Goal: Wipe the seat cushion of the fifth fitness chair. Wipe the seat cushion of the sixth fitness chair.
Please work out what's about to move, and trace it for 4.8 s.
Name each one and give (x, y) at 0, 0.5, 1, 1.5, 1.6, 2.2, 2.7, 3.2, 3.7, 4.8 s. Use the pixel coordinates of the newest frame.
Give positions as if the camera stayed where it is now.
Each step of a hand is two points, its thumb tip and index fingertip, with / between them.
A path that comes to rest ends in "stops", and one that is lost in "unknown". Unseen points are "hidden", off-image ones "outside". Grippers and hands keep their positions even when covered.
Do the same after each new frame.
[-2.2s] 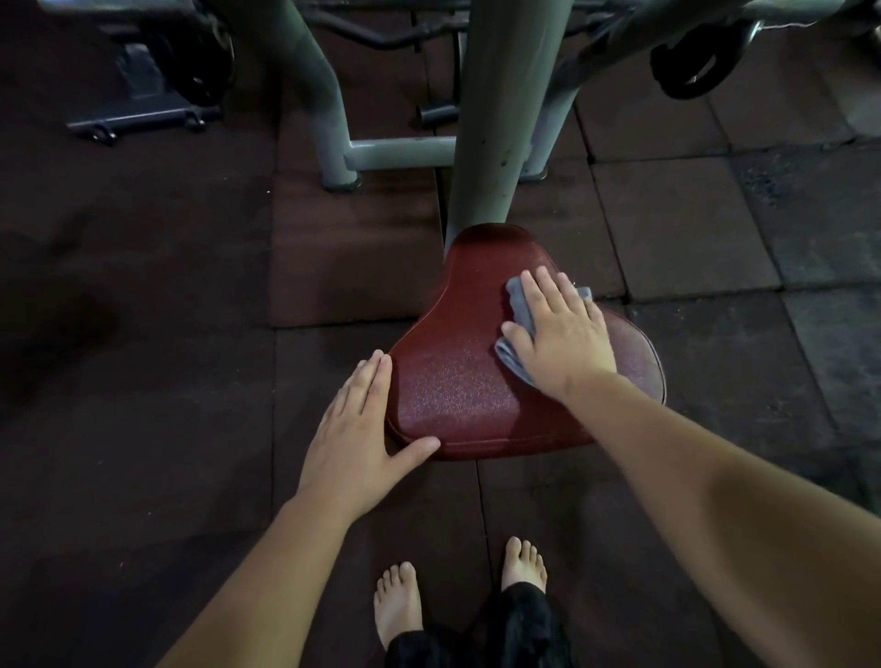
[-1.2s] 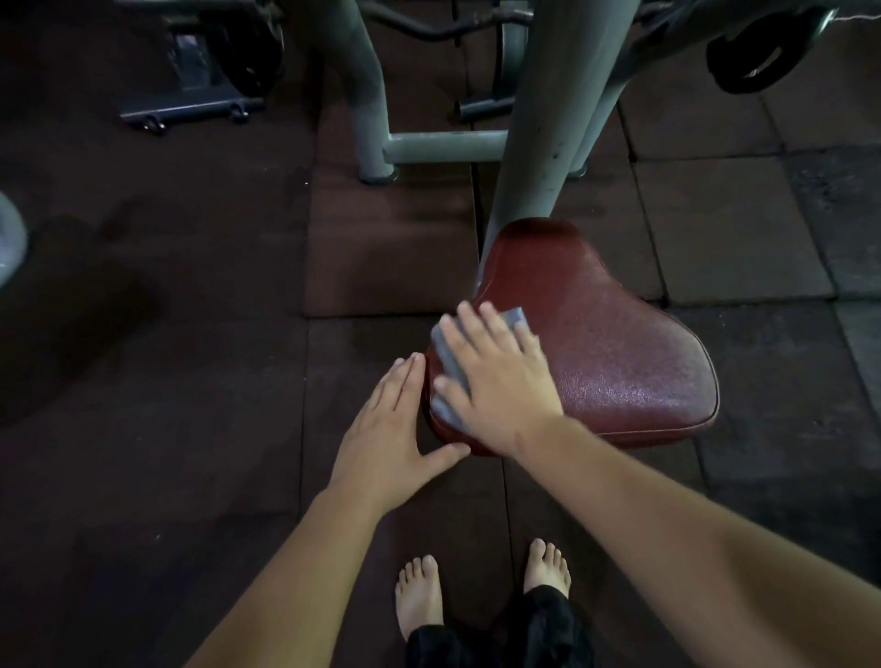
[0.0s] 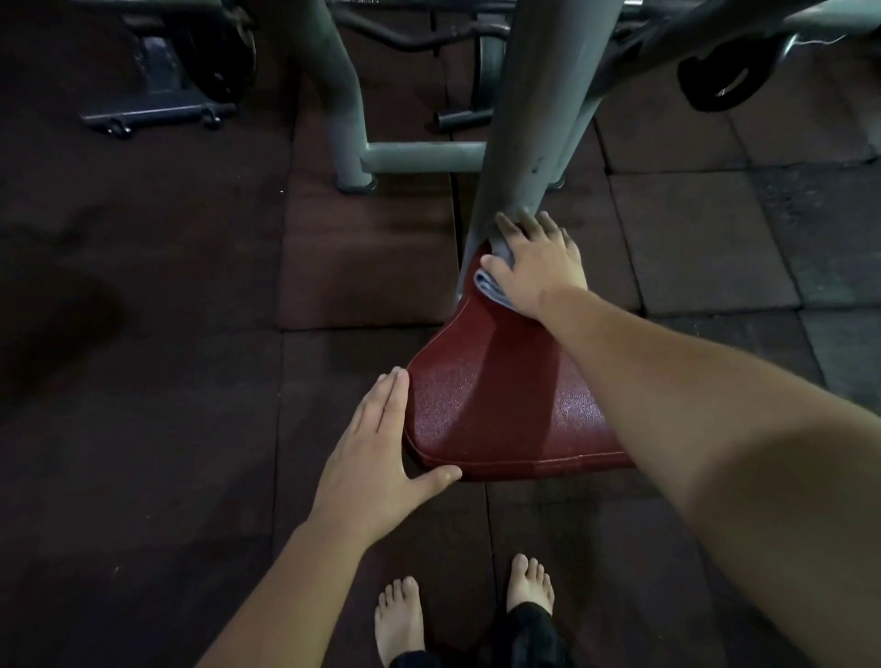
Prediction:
gray cleaning cloth: (507, 264) (536, 291) (556, 325) (536, 398) (526, 340) (438, 386) (434, 386) (413, 455) outside hidden
left hand: (459, 464)/(394, 359) (460, 465)/(398, 360) (462, 465)/(398, 361) (461, 465)/(397, 361) (459, 464)/(397, 361) (452, 469)/(393, 366) (449, 468)/(391, 368) (369, 498)/(316, 407) outside unknown
right hand: (487, 258)/(502, 218) (514, 283)/(538, 239) (530, 322)/(558, 275) (504, 407)/(520, 346) (499, 340)/(513, 288) (411, 408)/(416, 347) (408, 399)/(415, 339) (410, 416)/(384, 419) outside unknown

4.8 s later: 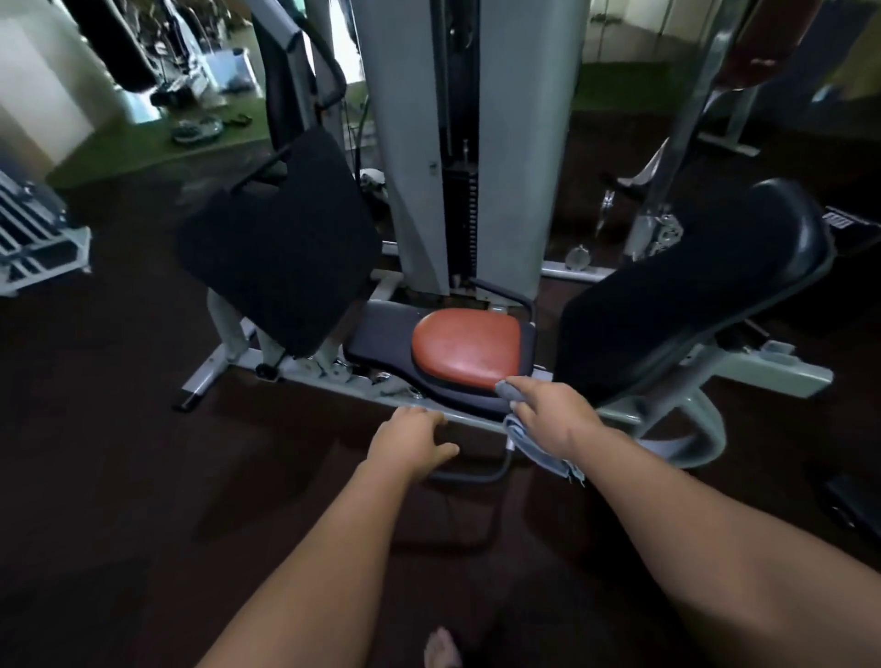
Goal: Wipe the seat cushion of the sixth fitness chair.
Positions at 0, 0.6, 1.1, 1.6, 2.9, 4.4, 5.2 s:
gray cleaning cloth: (529, 434) (484, 334) (462, 331) (471, 319) (477, 322) (435, 331) (449, 358)
left hand: (457, 446)/(443, 418) (434, 338)/(430, 329) (444, 333)/(440, 319) (444, 334)/(439, 319) (445, 334)/(439, 318) (433, 369)/(413, 356) (437, 373)/(414, 361)
right hand: (518, 405)/(507, 392) (478, 317)/(473, 313) (456, 331)/(459, 316) (457, 321)/(465, 306) (467, 322)/(475, 306) (433, 337)/(421, 324) (450, 369)/(431, 357)

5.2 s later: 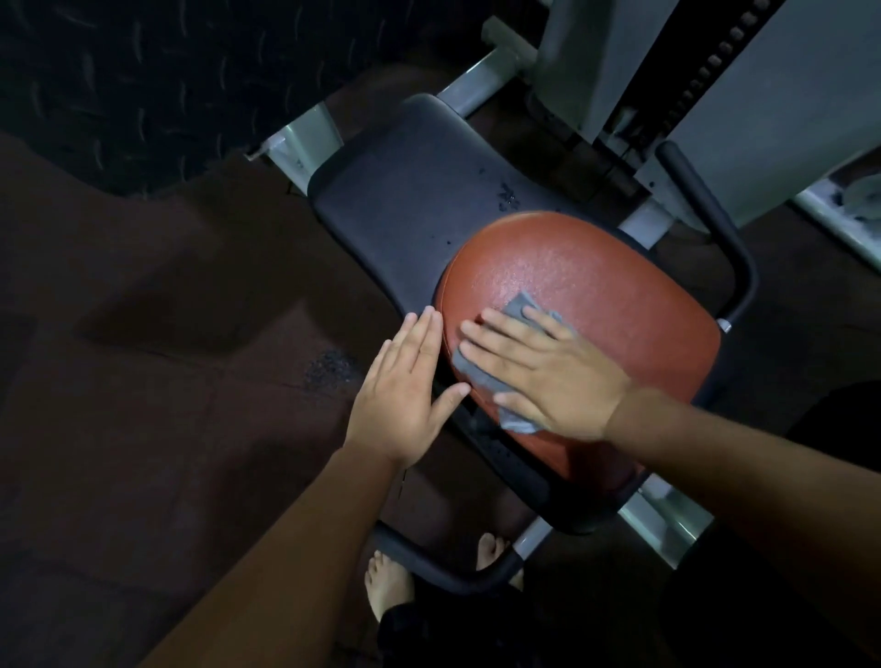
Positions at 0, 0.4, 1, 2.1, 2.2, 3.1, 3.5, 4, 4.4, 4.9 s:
gray cleaning cloth: (509, 361) (508, 348) (517, 372) (572, 418) (561, 406) (515, 251) (590, 278) (633, 308) (594, 382) (575, 348)
left hand: (464, 378)/(431, 314) (474, 389)/(432, 328) (487, 411)/(435, 343) (508, 431)/(453, 375) (509, 431)/(455, 375) (512, 420)/(443, 338) (515, 421)/(443, 339) (516, 422)/(444, 338) (515, 422)/(442, 341) (480, 414)/(433, 329)
right hand: (497, 389)/(469, 335) (491, 372)/(468, 318) (494, 399)/(473, 346) (555, 446)/(521, 399) (546, 434)/(511, 389) (502, 251)/(495, 202) (580, 275)/(582, 220) (626, 301)/(646, 251) (570, 381)/(591, 322) (579, 330)/(569, 272)

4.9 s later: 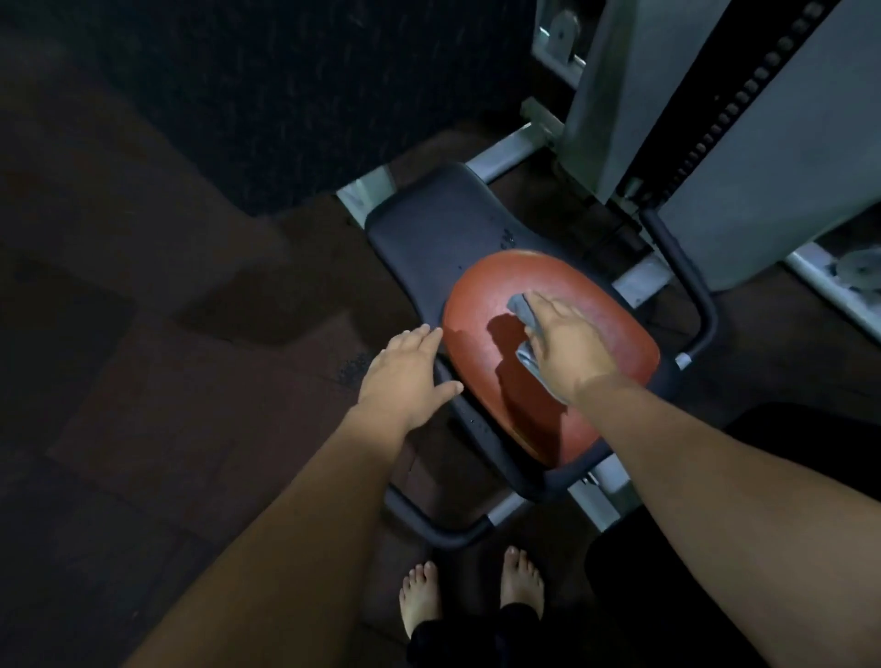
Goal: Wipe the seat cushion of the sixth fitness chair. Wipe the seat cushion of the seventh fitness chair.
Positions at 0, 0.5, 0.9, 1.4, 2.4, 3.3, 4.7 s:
gray cleaning cloth: (533, 344) (307, 330) outside outside outside outside outside
left hand: (460, 381)/(436, 321) (194, 380)/(167, 316) outside outside outside outside outside
right hand: (535, 330)/(534, 291) (281, 274)/(251, 217) outside outside outside outside outside

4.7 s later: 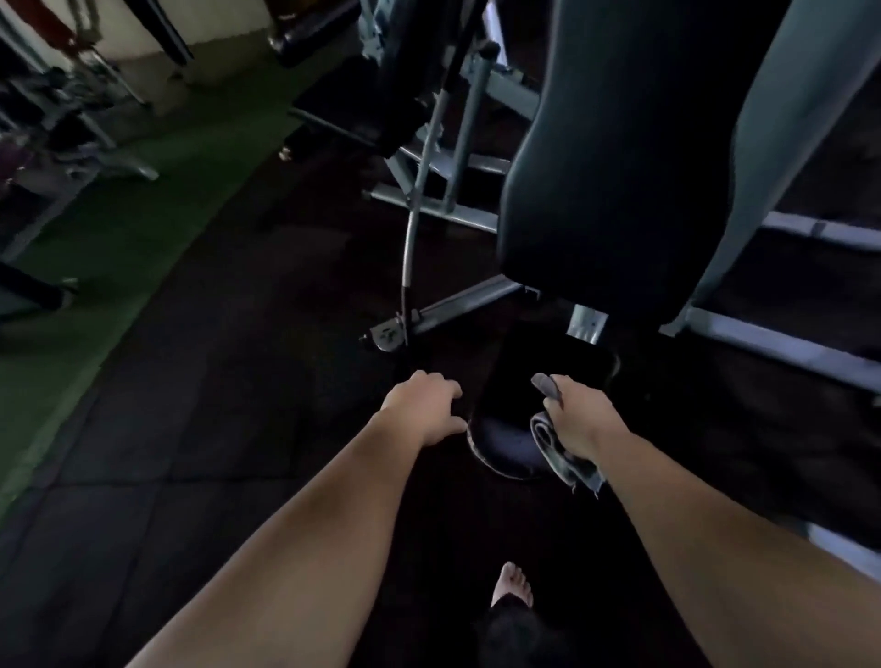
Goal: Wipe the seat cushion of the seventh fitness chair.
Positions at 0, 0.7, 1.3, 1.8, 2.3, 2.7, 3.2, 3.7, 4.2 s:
gray cleaning cloth: (555, 438) (531, 399) (581, 352) (579, 352) (560, 382) (567, 364) (557, 359) (533, 342) (529, 332)
left hand: (465, 421)/(459, 387) (506, 396)/(512, 369) (507, 400)/(513, 372) (507, 400)/(512, 372) (506, 399)/(512, 373) (507, 400)/(512, 372) (508, 399)/(489, 361) stops
right hand: (552, 392)/(539, 383) (521, 399)/(541, 381) (565, 350)/(584, 333) (563, 350)/(582, 333) (549, 384)/(568, 365) (552, 365)/(574, 346) (539, 360)/(552, 338) (517, 345)/(526, 321) (513, 329)/(525, 308)

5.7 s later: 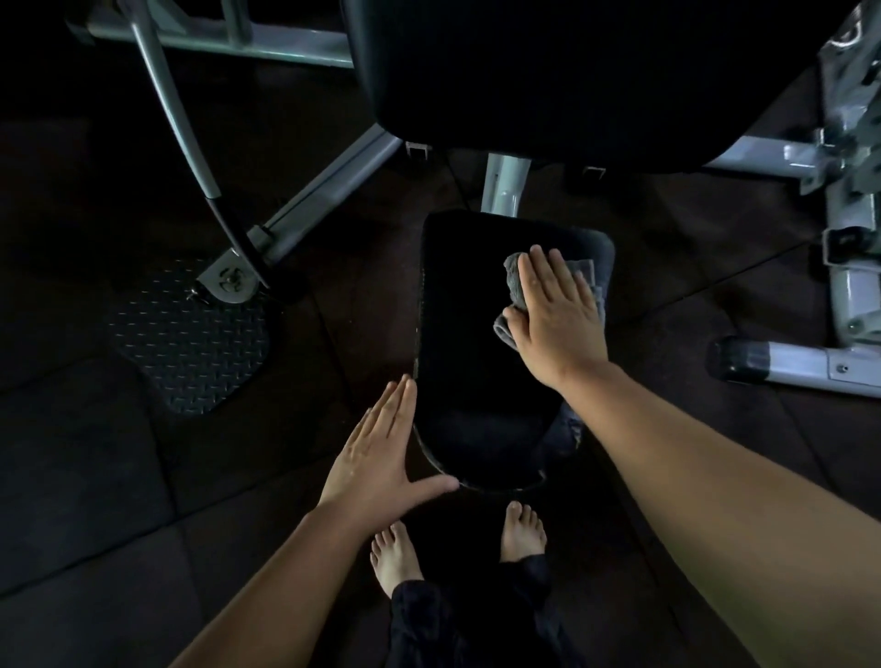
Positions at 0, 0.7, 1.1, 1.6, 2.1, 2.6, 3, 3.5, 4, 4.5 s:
gray cleaning cloth: (540, 298) (488, 337) (466, 319) (456, 335) (463, 346) (458, 367) (456, 349) (497, 382) (518, 370) (486, 248)
right hand: (513, 306)/(531, 256) (452, 346)/(469, 291) (430, 328)/(447, 275) (420, 348)/(429, 293) (423, 364)/(440, 305) (422, 389)/(429, 330) (422, 364)/(426, 308) (460, 392)/(476, 336) (490, 384)/(500, 327) (450, 248)/(469, 200)

